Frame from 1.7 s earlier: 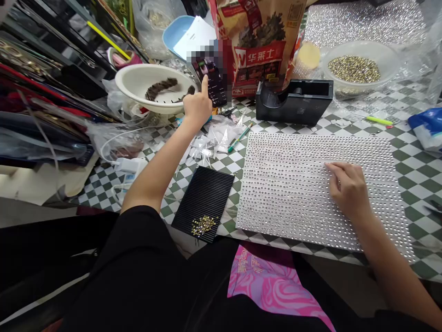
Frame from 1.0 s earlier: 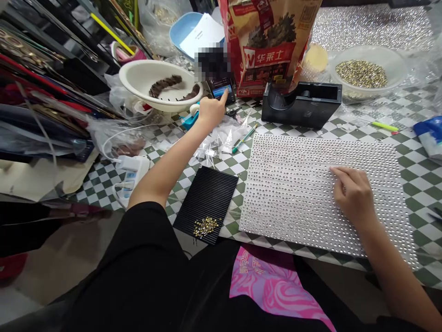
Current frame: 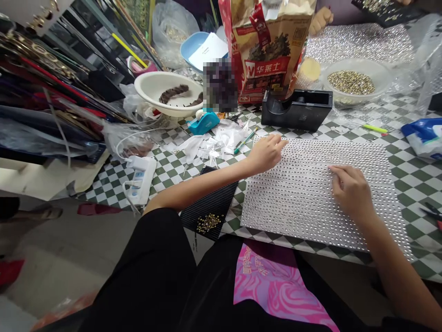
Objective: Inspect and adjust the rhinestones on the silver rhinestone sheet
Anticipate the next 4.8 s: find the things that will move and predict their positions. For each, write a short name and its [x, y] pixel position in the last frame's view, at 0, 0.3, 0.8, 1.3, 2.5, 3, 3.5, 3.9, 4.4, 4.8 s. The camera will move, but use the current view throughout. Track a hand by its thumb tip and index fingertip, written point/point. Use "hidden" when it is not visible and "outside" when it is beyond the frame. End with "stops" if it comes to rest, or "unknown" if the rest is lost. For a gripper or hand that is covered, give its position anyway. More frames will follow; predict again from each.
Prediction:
left hand: [278, 151]/[286, 144] [301, 162]/[306, 143] [300, 161]/[305, 143] [300, 159]/[306, 141] [314, 134]/[312, 129] [318, 134]/[311, 134] [317, 134]/[312, 133] [318, 134]/[312, 134] [317, 135]/[312, 135] [322, 126]/[320, 132]
right hand: [334, 177]/[325, 166] [330, 166]/[332, 145] [317, 160]/[317, 141] [317, 157]/[317, 138] [321, 133]/[318, 131] [322, 131]/[318, 134] stops

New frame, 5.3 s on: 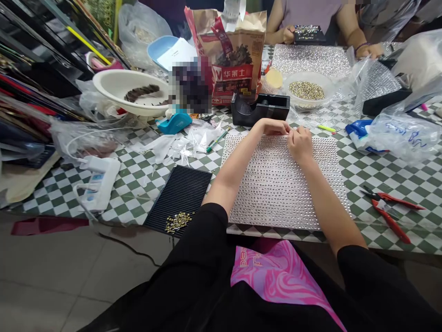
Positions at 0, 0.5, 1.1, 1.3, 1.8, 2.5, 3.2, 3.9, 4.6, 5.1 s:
small clear tape piece: hidden hidden hidden hidden [301, 132] [299, 128] [299, 128] [292, 180] [337, 198] [343, 179]
left hand: [285, 138]/[294, 142] [290, 137]/[296, 141] [292, 139]/[293, 141] [292, 138]/[294, 142] [297, 134]/[298, 138] [295, 125]/[297, 124] [293, 136]/[292, 135] [294, 181]/[290, 177] [265, 198]/[271, 185] [266, 199]/[272, 185]
right hand: [291, 131]/[286, 134] [297, 131]/[290, 138] [304, 131]/[298, 137] [303, 132]/[298, 138] [309, 127]/[302, 136] [306, 128]/[296, 136] [312, 124]/[301, 128] [293, 181]/[292, 183] [334, 197]/[336, 198] [343, 178]/[346, 178]

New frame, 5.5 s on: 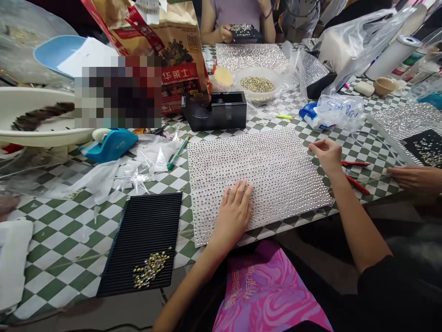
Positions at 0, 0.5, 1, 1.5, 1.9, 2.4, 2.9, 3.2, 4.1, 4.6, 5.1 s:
left hand: [249, 201]/[252, 186] [248, 202]/[251, 186] [252, 204]/[253, 187] [252, 205]/[253, 188] [250, 204]/[252, 187] [250, 201]/[252, 185] [252, 202]/[255, 187] [246, 212]/[250, 194] [237, 217]/[238, 194] stops
right hand: [307, 144]/[312, 146] [304, 144]/[309, 146] [306, 148]/[308, 149] [308, 147]/[305, 145] [305, 145]/[309, 153] [310, 144]/[305, 147] [308, 144]/[310, 151] [289, 151]/[284, 148] [231, 187]/[218, 171] [231, 188]/[218, 170] [235, 191]/[223, 175]

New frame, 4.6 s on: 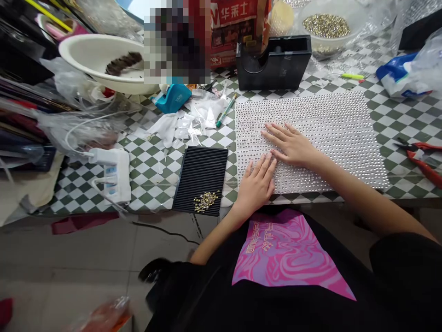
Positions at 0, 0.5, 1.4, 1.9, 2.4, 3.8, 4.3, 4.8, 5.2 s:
left hand: [272, 179]/[276, 160] [269, 179]/[274, 160] [269, 179]/[274, 161] [270, 179]/[275, 161] [270, 180]/[276, 162] [221, 130]/[226, 125] [224, 124]/[229, 126] stops
right hand: [270, 152]/[261, 132] [274, 156]/[264, 138] [311, 133]/[303, 123] [314, 122]/[303, 120] [312, 116]/[304, 119] [277, 118]/[274, 99] stops

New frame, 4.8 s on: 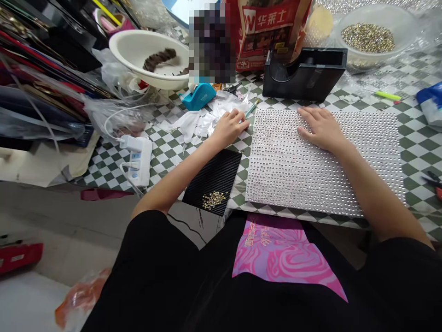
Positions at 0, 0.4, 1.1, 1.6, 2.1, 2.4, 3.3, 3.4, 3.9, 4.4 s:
small clear tape piece: hidden [248, 122] [247, 128] [272, 187] [279, 215] [289, 211] [405, 211] stops
left hand: [244, 125]/[246, 129] [243, 127]/[246, 128] [246, 130]/[250, 118] [271, 190]/[272, 170] [280, 219]/[279, 203] [281, 215]/[283, 201] [258, 192]/[267, 187] [258, 192]/[266, 187] [259, 191]/[269, 186] [259, 191]/[264, 187]
right hand: [296, 129]/[296, 108] [296, 129]/[296, 108] [297, 128]/[296, 109] [276, 190]/[271, 185] [281, 222]/[278, 217] [296, 217]/[293, 212] [403, 210]/[406, 208] [402, 210]/[406, 208] [398, 210]/[400, 206] [400, 210]/[402, 207]

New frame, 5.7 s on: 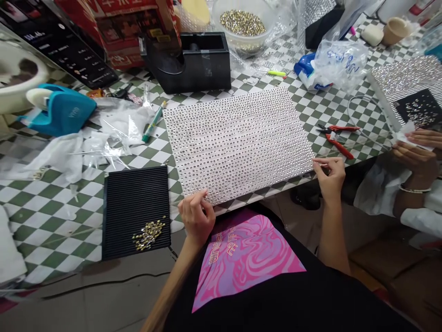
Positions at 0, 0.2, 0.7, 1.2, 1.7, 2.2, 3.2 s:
left hand: [202, 199]/[207, 190] [202, 199]/[207, 191] [202, 199]/[208, 191] [202, 200]/[208, 191] [199, 200]/[203, 190] [173, 217]/[175, 204] [114, 257]/[106, 251]
right hand: [313, 162]/[313, 159] [313, 162]/[313, 159] [313, 164]/[311, 160] [313, 164]/[310, 163] [316, 162]/[315, 160] [271, 144]/[266, 138] [173, 158]/[173, 159]

